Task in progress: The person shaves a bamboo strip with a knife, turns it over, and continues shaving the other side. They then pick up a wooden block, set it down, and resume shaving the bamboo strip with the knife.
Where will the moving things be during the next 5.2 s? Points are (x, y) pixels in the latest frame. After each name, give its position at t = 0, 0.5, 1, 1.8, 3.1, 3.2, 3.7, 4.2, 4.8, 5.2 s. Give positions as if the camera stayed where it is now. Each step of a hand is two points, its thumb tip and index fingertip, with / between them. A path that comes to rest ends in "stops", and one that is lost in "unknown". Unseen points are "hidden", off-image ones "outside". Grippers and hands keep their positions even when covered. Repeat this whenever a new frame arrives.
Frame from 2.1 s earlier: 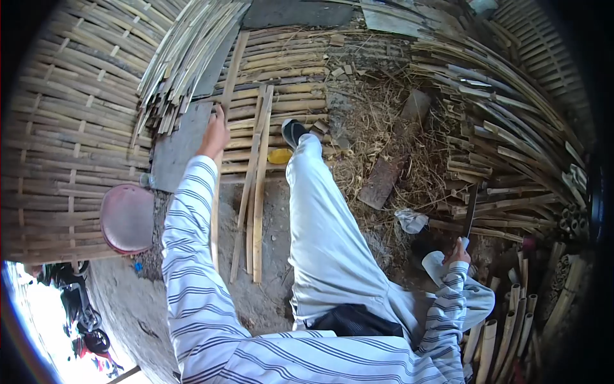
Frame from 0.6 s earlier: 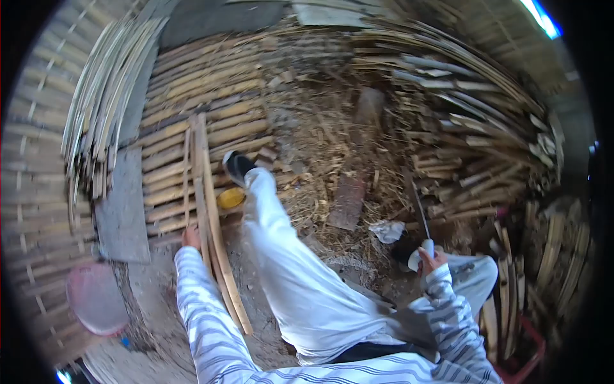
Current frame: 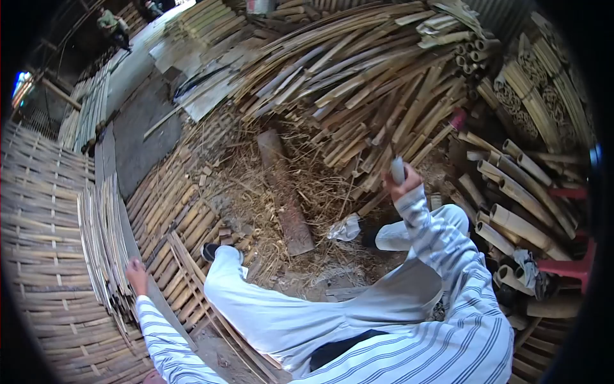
knife with pale handle: (395, 159) (454, 95) (489, 125) (485, 125) (461, 134) (457, 131) (467, 133) (498, 154) (519, 158) (511, 133)
long bamboo strip: hidden hidden (435, 98) (429, 107) (349, 175) (328, 180) (363, 165) (455, 150) hidden hidden
left hand: (134, 257)/(135, 259) (318, 137)/(317, 121) (382, 140)/(368, 134) (373, 167)/(370, 167) (226, 228)/(221, 221) (202, 229)/(198, 223) (179, 256)/(178, 247) (296, 217)/(295, 212) (340, 214)/(317, 213) (317, 237)/(286, 239)
right hand: (387, 173)/(394, 165) (441, 122)/(443, 124) (472, 127)/(471, 136) (469, 128)/(467, 136) (446, 133)/(447, 142) (443, 133)/(444, 143) (453, 134)/(453, 145) (486, 142)/(480, 151) (515, 149)/(515, 157) (514, 136)/(514, 141)

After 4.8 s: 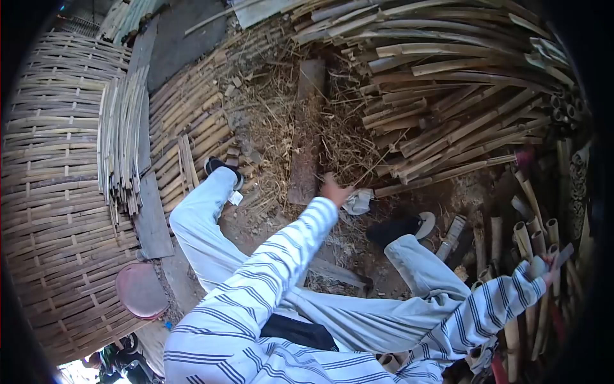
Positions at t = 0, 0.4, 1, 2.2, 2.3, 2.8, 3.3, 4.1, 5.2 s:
knife with pale handle: (554, 263) (565, 234) (562, 197) (553, 225) (551, 225) (545, 231) (546, 226) (543, 233) (544, 230)
reddish-brown wooden block: (307, 132) (309, 129) (307, 124) (275, 185) (278, 197) (273, 200) (251, 238) (272, 177) (300, 173)
left hand: (353, 188)/(329, 174) (319, 198)/(287, 185) (312, 194)/(280, 175) (229, 212)/(276, 204) (234, 227)/(276, 216) (229, 233)/(268, 224) (190, 247)/(269, 249) (201, 203)/(282, 197) (279, 114)/(305, 134)
right hand: (557, 251)/(551, 258) (566, 240)/(562, 245) (564, 210)/(559, 211) (556, 219)/(552, 228) (555, 221)/(551, 230) (550, 230)/(545, 234) (547, 222)/(543, 226) (552, 230)/(548, 234) (551, 222)/(550, 223)

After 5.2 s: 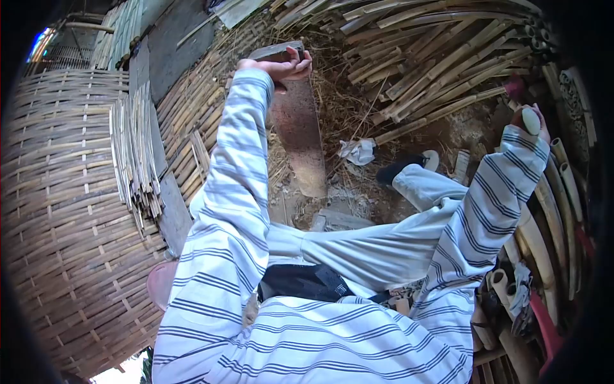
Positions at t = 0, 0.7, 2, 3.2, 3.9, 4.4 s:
knife with pale handle: (530, 115) (516, 89) (486, 61) (488, 71) (552, 93) (575, 126)
reddish-brown wooden block: (296, 120) (307, 112) (312, 96) (323, 108) (322, 103) (322, 103)
left hand: (265, 68)/(289, 80) (307, 117)/(282, 113) (338, 132)/(314, 115) (325, 174)/(330, 152) (396, 101)/(384, 95) (405, 120)/(402, 106)
right hand: (533, 105)/(533, 106) (528, 91)/(527, 96) (500, 61)/(493, 61) (502, 68)/(499, 73) (538, 96)/(536, 93) (551, 117)/(557, 122)

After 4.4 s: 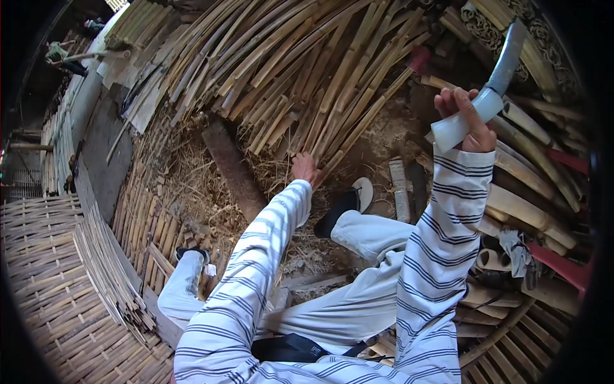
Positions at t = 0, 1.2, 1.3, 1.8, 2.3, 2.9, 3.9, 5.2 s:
knife with pale handle: (499, 82) (334, 88) (306, 99) (180, 177) (230, 186) hidden (212, 232) (211, 213)
long bamboo strip: (338, 96) (303, 107) (276, 98) (121, 173) (64, 295) (57, 256) (73, 271) (80, 261)
left hand: (317, 168)/(308, 156) (287, 264)/(275, 234) (282, 270)/(262, 234) (35, 214)/(51, 171) (50, 282)/(65, 285) (54, 243)/(66, 246) (72, 252)/(80, 250) (68, 243)/(84, 259)
right hand: (459, 95)/(470, 93) (307, 118)/(302, 117) (267, 141)/(278, 137) (191, 242)/(195, 226) (218, 204)/(223, 187) outside (226, 263)/(234, 255) (231, 250)/(242, 242)

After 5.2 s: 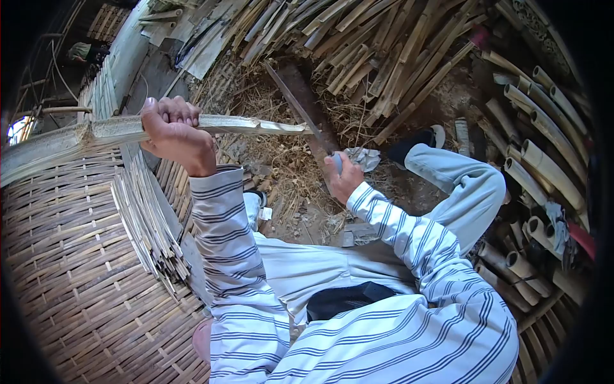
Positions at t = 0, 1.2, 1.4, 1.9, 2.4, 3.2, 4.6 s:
knife with pale handle: (309, 123) (291, 134) (271, 140) (307, 139) (307, 149) (288, 145) (275, 112)
long bamboo strip: (158, 126) (177, 140) (184, 138) (183, 135) (187, 130) (180, 125) (179, 127)
left hand: (150, 100)/(165, 124) (138, 134)/(151, 152) (143, 128)/(154, 147) (142, 121)/(157, 142) (145, 117)/(159, 138) (148, 108)/(157, 128) (140, 117)/(153, 134)
right hand: (327, 161)/(335, 159) (307, 164)/(318, 165) (301, 164)/(312, 166) (315, 157)/(325, 159) (312, 158)/(323, 159) (309, 165)/(318, 163) (298, 146)/(305, 145)

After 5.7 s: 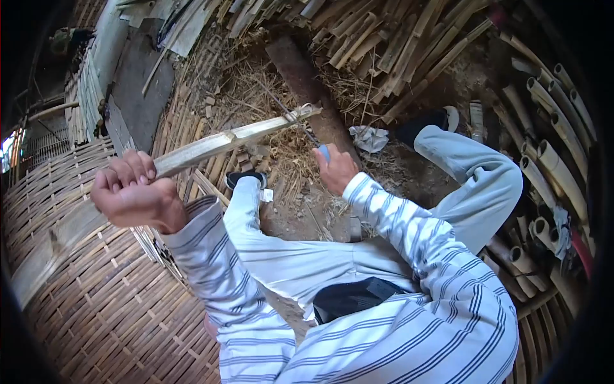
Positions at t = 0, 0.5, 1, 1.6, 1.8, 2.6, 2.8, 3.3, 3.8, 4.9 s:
knife with pale handle: (299, 125) (297, 101) (311, 125) (269, 128) (284, 128) (307, 127) (279, 134) (314, 125) (295, 122) (262, 101)
long bamboo strip: (152, 171) (160, 162) (171, 165) (175, 173) (171, 169) (173, 181) (169, 171) (168, 171) (164, 166) (165, 161)
left hand: (103, 173)/(119, 191) (104, 161)/(124, 183) (104, 173)/(129, 194) (109, 188)/(126, 210) (106, 186)/(123, 205) (108, 194)/(124, 214) (104, 179)/(122, 199) (99, 181)/(117, 200) (99, 175)/(118, 194) (98, 165)/(113, 185)
right hand: (314, 153)/(326, 152) (317, 139)/(328, 140) (320, 141)/(331, 141) (297, 151)/(307, 149) (297, 143)/(309, 144) (303, 143)/(314, 143) (300, 148)/(311, 147) (314, 142)/(323, 141) (311, 136)/(320, 135) (291, 129)/(298, 123)

